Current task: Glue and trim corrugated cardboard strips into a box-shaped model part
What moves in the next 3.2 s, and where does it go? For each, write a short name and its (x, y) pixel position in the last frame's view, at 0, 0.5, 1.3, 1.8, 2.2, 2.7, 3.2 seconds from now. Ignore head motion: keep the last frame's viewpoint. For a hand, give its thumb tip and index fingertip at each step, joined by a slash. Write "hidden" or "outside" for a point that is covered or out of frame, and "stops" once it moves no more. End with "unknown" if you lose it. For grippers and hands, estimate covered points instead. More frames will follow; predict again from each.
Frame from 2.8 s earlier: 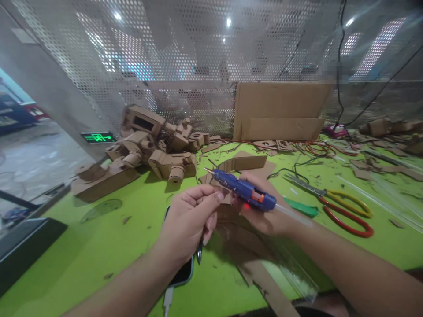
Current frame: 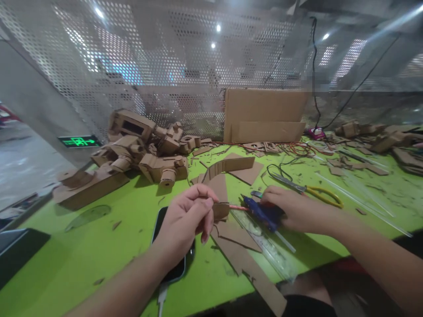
blue hot glue gun: (260, 213) (265, 220) stops
red and yellow handled scissors: (307, 190) (306, 192) (365, 197) (291, 269) (284, 269) (280, 267) (279, 266)
left hand: (214, 197)/(216, 205) (230, 208)/(224, 212) (231, 207)/(215, 236) (231, 212)/(212, 239) stops
right hand: (285, 216)/(262, 211) (320, 202)/(306, 192) (354, 206)/(365, 199) (294, 290)/(283, 265) (286, 288)/(283, 276) (279, 290)/(287, 279) (280, 285)/(285, 274)

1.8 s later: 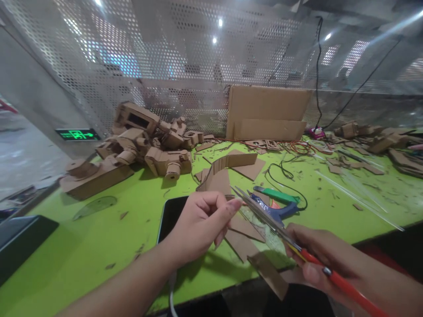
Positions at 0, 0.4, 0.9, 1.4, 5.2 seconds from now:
red and yellow handled scissors: (297, 250) (292, 249) (289, 248) (288, 248) (269, 245)
left hand: (240, 201)/(221, 226) (241, 200)/(222, 225) (241, 202)/(224, 228) (240, 201)/(223, 227) (233, 189)/(230, 202)
right hand: (297, 272)/(286, 253) (291, 270)/(286, 261) (284, 271)/(290, 264) (284, 267)/(288, 260) (259, 271)/(261, 268)

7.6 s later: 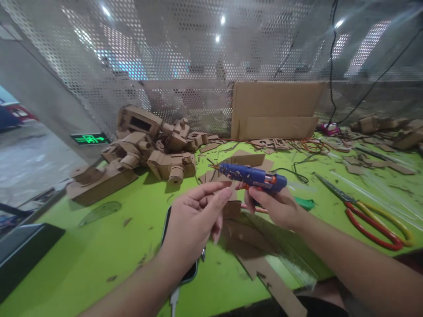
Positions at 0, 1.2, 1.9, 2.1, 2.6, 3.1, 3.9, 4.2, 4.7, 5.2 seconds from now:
blue hot glue gun: (254, 178) (276, 165) (255, 187) (251, 191) (244, 198) (243, 198) (263, 168) (253, 185) (247, 193) (244, 196)
left hand: (232, 190)/(229, 194) (251, 227)/(254, 236) (232, 191)/(230, 194) (231, 191)/(228, 197) (226, 193)/(222, 199) (225, 192)/(223, 200) (253, 233)/(258, 232) (233, 193)/(231, 192) (227, 193)/(225, 194) (223, 192)/(224, 198)
right hand: (245, 190)/(240, 190) (269, 176)/(258, 176) (248, 201)/(244, 190) (245, 204)/(241, 189) (248, 206)/(238, 196) (249, 202)/(239, 195) (256, 178)/(250, 184) (245, 196)/(242, 192) (242, 207)/(240, 193) (239, 208)/(237, 198)

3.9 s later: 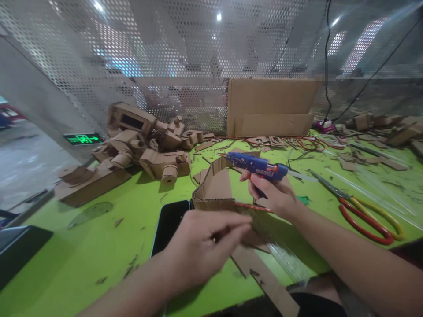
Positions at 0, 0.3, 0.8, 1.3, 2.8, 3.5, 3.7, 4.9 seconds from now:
blue hot glue gun: (256, 166) (246, 183) (240, 191) (237, 194) (240, 194) (235, 199) (235, 199) (248, 195)
left hand: (245, 231)/(250, 230) (225, 190)/(224, 190) (218, 191)/(218, 192) (214, 190)/(216, 196) (213, 188)/(213, 190) (214, 193)/(216, 195) (212, 195)/(215, 198) (226, 195)/(226, 205)
right hand: (249, 176)/(243, 182) (238, 194)/(235, 190) (235, 205)/(232, 191) (232, 206)/(229, 196) (232, 207)/(229, 196) (232, 215)/(227, 195) (232, 217)/(228, 196) (238, 210)/(233, 200)

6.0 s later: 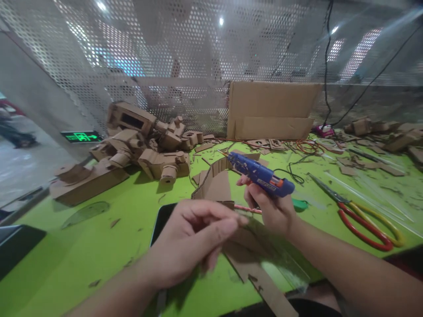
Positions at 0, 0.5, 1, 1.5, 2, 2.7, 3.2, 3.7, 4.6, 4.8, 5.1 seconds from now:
blue hot glue gun: (260, 175) (250, 187) (240, 196) (244, 189) (236, 199) (249, 173) (241, 171) (247, 172) (243, 204) (241, 203) (237, 207)
cardboard model part with curved strip wall: (217, 181) (217, 181) (217, 181) (217, 181) (217, 181) (217, 181) (224, 188) (224, 181) (225, 180) (227, 183) (229, 185)
left hand: (240, 225)/(246, 229) (239, 203)/(236, 207) (231, 198)/(227, 209) (232, 199)/(229, 210) (230, 204)/(226, 216) (234, 212)/(226, 227) (208, 191)/(212, 192) unknown
right hand: (247, 186)/(242, 184) (239, 201)/(236, 192) (236, 210)/(231, 197) (237, 201)/(236, 191) (238, 213)/(230, 200) (243, 182)/(244, 180) (236, 178)/(240, 183) (240, 181)/(236, 178) (241, 217)/(243, 212) (239, 217)/(245, 213) (234, 221)/(232, 212)

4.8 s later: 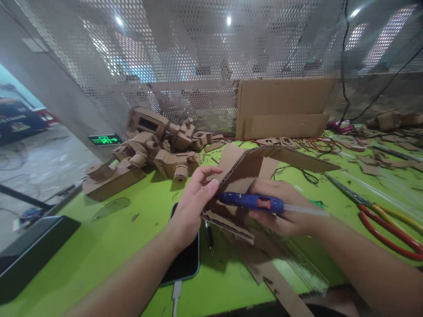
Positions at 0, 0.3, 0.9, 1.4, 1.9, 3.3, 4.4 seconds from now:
blue hot glue gun: (251, 202) (247, 206) (247, 206) (249, 205) (251, 202) (257, 200) (279, 191)
cardboard model part with curved strip wall: (237, 182) (239, 184) (239, 185) (237, 182) (235, 181) (236, 179) (240, 192)
left hand: (219, 178)/(221, 173) (222, 179)/(223, 176) (224, 180)/(224, 177) (221, 178)/(221, 175) (219, 177)/(218, 174) (219, 176)/(219, 175) (216, 178)/(225, 204)
right hand: (249, 215)/(255, 212) (244, 219)/(242, 210) (244, 218)/(249, 213) (244, 217)/(260, 214) (247, 213)/(263, 212) (251, 210)/(269, 210) (252, 197)/(259, 189)

